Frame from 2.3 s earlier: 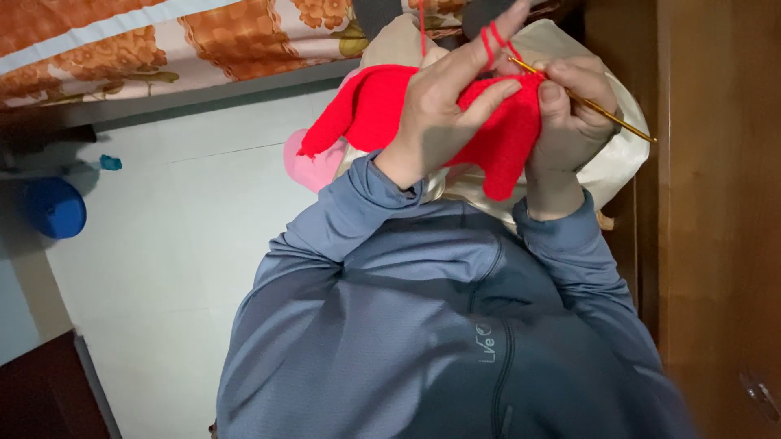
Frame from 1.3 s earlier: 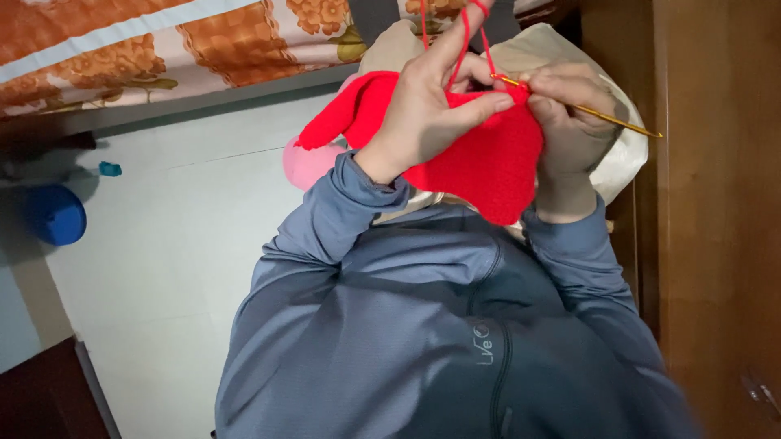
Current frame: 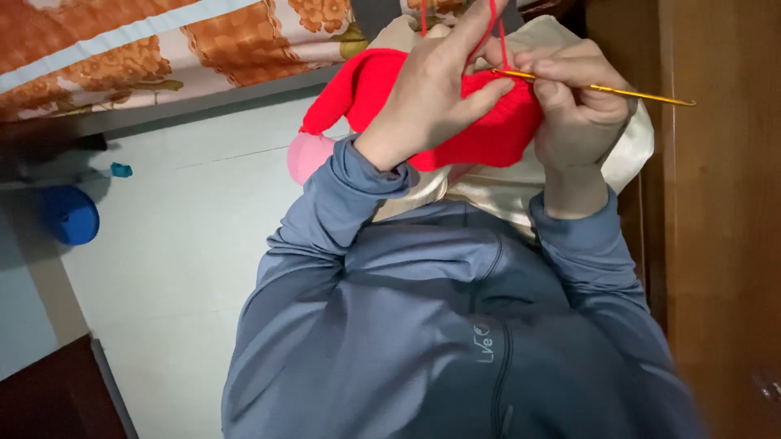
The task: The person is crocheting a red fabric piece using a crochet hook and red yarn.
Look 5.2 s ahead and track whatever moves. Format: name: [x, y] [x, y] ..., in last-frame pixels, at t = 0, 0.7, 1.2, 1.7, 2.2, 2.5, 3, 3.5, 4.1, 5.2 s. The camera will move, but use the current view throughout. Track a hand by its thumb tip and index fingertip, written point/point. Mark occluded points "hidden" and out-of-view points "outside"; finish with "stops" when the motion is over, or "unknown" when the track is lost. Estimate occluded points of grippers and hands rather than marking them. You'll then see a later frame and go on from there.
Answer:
red crocheted fabric piece: [470, 132] [480, 137] [480, 141] [482, 141] [482, 102] [466, 137] [478, 127] [501, 131] [482, 144] [464, 147]
gold crochet hook: [594, 88] [632, 53] [636, 54] [642, 71] [604, 137] [561, 131] [622, 116] [611, 81] [605, 78] [628, 112]
red yarn strand: [495, 18] [516, 12] [501, 15] [501, 12] [483, 3] [481, 8] [475, 10] [498, 39] [493, 38] [501, 50]
left hand: [501, 84]/outside [505, 87]/outside [497, 86]/[517, 1] [498, 82]/outside [509, 73]/outside [511, 83]/outside [488, 75]/outside [511, 71]/[527, 5] [496, 83]/[520, 19] [480, 113]/[526, 47]
right hand: [535, 76]/[544, 75] [574, 56]/[589, 38] [575, 66]/[591, 41] [571, 71]/[581, 64] [541, 80]/[546, 85] [529, 77]/[537, 78] [563, 95]/[567, 95] [561, 64]/[577, 45] [569, 72]/[581, 55] [553, 105]/[559, 95]

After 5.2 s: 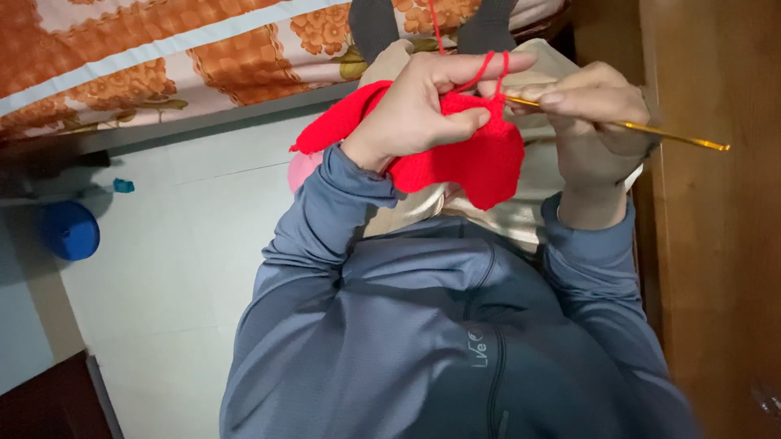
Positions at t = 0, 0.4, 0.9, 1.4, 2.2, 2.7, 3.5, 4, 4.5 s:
red crocheted fabric piece: [461, 156] [458, 159] [482, 146] [472, 143] [465, 127] [481, 136] [471, 131] [446, 121] [425, 125]
gold crochet hook: [616, 123] [633, 95] [595, 71] [588, 68] [571, 56] [566, 75] [546, 75] [497, 66] [480, 79]
red yarn strand: [495, 65] [495, 66] [501, 52] [472, 49] [455, 43] [458, 63] [451, 54] [430, 58] [415, 70]
left hand: [477, 124]/[519, 62] [470, 125]/[521, 71] [511, 99]/[532, 38] [492, 86]/[505, 34] [474, 78]/[485, 32] [475, 92]/[488, 48] [465, 82]/[478, 44] [438, 75]/[446, 51] [424, 80]/[421, 73]
right hand: [546, 116]/[551, 107] [562, 104]/[566, 84] [546, 79]/[550, 64] [528, 101]/[525, 95] [515, 110]/[528, 69] [572, 93]/[570, 86] [511, 155]/[526, 85] [481, 121]/[487, 96] [450, 140]/[441, 117]

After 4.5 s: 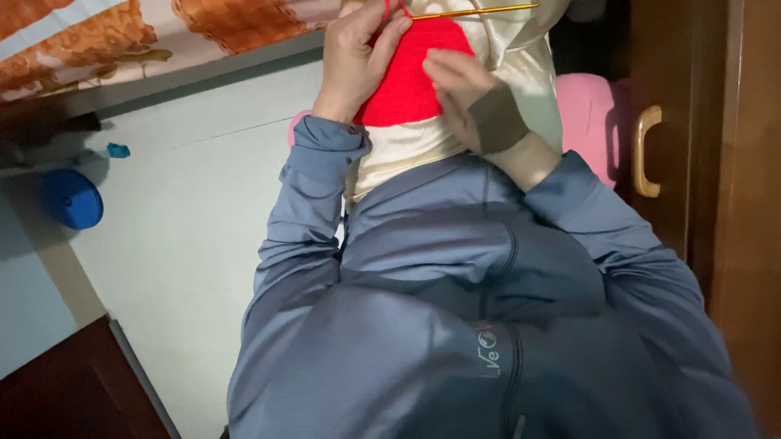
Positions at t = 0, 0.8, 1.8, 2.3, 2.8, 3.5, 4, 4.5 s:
red crocheted fabric piece: [409, 76] [409, 79] [417, 77] [421, 76] [427, 74] [423, 77] [424, 78] [458, 84]
gold crochet hook: [473, 12] [466, 22] [467, 24] [467, 25] [484, 20] [482, 22] [478, 22] [561, 32]
red yarn strand: [393, 7] [388, 10] hidden hidden hidden [402, 19] [398, 24] hidden
left hand: [405, 19]/[401, 10] [402, 30]/[404, 5] [397, 26]/[388, 35] [411, 22]/[401, 29] [417, 24]/[409, 23] [412, 28]/[406, 22] [408, 32]/[401, 33] [464, 18]/[451, 27]
right hand: [441, 92]/[426, 66] [439, 95]/[434, 81] [499, 62]/[486, 59] [460, 50]/[464, 35] [480, 61]/[473, 28] [507, 63]/[499, 55] [522, 61]/[514, 56] [532, 60]/[518, 17]

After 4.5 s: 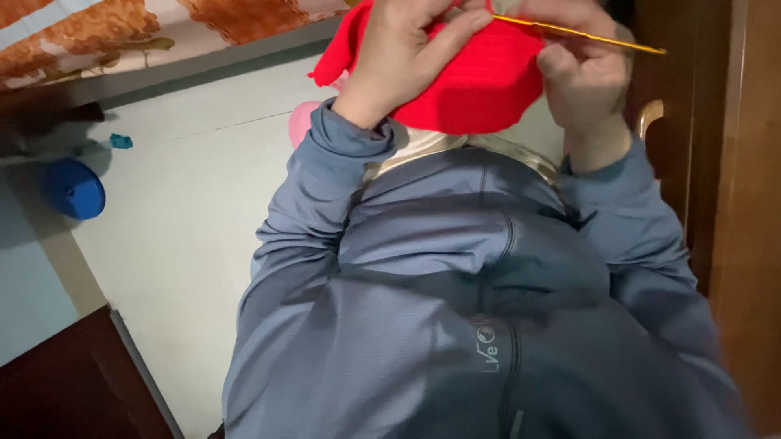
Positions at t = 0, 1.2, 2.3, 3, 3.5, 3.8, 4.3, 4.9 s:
red crocheted fabric piece: [470, 83] [494, 90] [505, 106] [507, 100] [507, 112] [499, 119] [487, 121] [490, 120]
gold crochet hook: [577, 33] [623, 47] [628, 55] [618, 54] [622, 29] [618, 32] [647, 25] [656, 39]
red yarn strand: hidden outside [468, 62] [474, 67] [478, 16] [472, 16] [479, 22] [487, 26]
left hand: [479, 15]/[465, 24] [535, 11]/outside [446, 52]/[465, 108] [490, 132]/[500, 135] [497, 62]/outside [494, 79]/outside [489, 87]/outside [492, 64]/outside
right hand: [546, 60]/[533, 16] [549, 37]/[560, 18] [553, 53]/[572, 41] [544, 57]/[560, 48] [568, 46]/[582, 30] [559, 48]/[574, 35] [576, 49]/[589, 40] [558, 49]/[586, 37]

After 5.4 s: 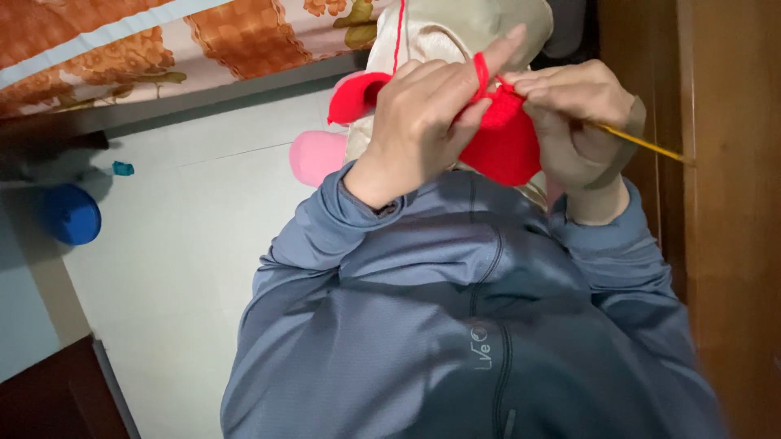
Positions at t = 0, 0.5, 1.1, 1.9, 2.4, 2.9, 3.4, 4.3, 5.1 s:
red crocheted fabric piece: [494, 140] [483, 152] [483, 154] [487, 140] [502, 117] [471, 143] [470, 132] [517, 137] [531, 142]
gold crochet hook: [598, 124] [593, 79] [607, 79] [615, 91] [595, 119] [566, 139] [609, 133] [591, 74] [583, 74]
red yarn strand: [481, 71] [467, 50] [467, 51] [473, 50] [480, 37] [459, 31] [443, 11] [499, 87] [502, 129]
left hand: [487, 92]/[512, 33] [467, 120]/[499, 20] [484, 115]/[499, 20] [478, 97]/[502, 15] [497, 81]/[503, 2] [500, 103]/outside [471, 95]/outside [505, 80]/[535, 39] [510, 113]/[536, 106]
right hand: [521, 95]/[537, 104] [543, 99]/[556, 85] [544, 95]/[545, 94] [532, 100]/[530, 93] [517, 81]/[519, 76] [524, 82]/[524, 85] [533, 109]/[539, 106] [553, 65]/[546, 47] [565, 67]/[561, 47]

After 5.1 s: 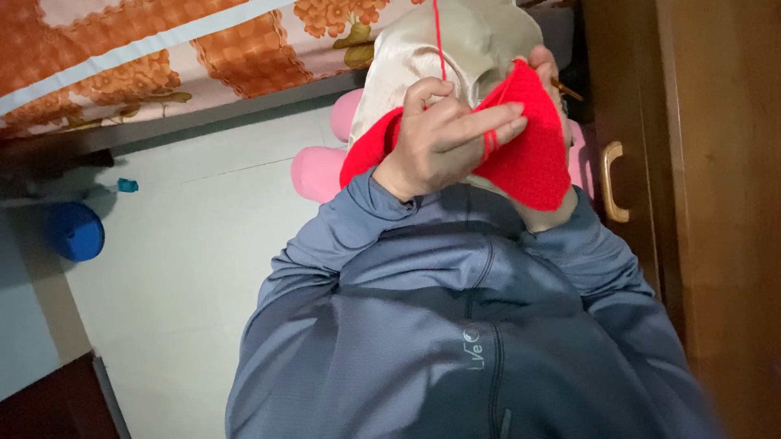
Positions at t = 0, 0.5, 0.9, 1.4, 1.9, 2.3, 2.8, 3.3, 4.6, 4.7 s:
red crocheted fabric piece: [519, 152] [460, 177] [475, 166] [475, 167] [475, 170] [480, 166] [475, 161] [470, 161] [473, 134] [470, 139]
gold crochet hook: [565, 89] [574, 97] [595, 105] [592, 104] [588, 113] [576, 120] [562, 116] [578, 112] [530, 115] [527, 115]
red yarn strand: [491, 140] [445, 63] [457, 58] [458, 62] [460, 65] [462, 79] [449, 74] [434, 55] [431, 95] [412, 88]
left hand: [498, 125]/[522, 118] [488, 131]/[473, 37] [486, 136]/[480, 30] [489, 137]/[485, 36] [491, 140]/[488, 40] [492, 130]/[493, 53] [497, 125]/[480, 40] [479, 124]/[455, 20] [460, 113]/[453, 43] [443, 105]/[434, 37]
right hand: [549, 82]/[544, 65] [537, 112]/[531, 101] [530, 116]/[529, 104] [531, 117]/[531, 103] [519, 119]/[524, 111] [510, 123]/[511, 112] [502, 115]/[498, 101] [523, 114]/[514, 101] [481, 93]/[475, 86] [479, 96]/[473, 88]

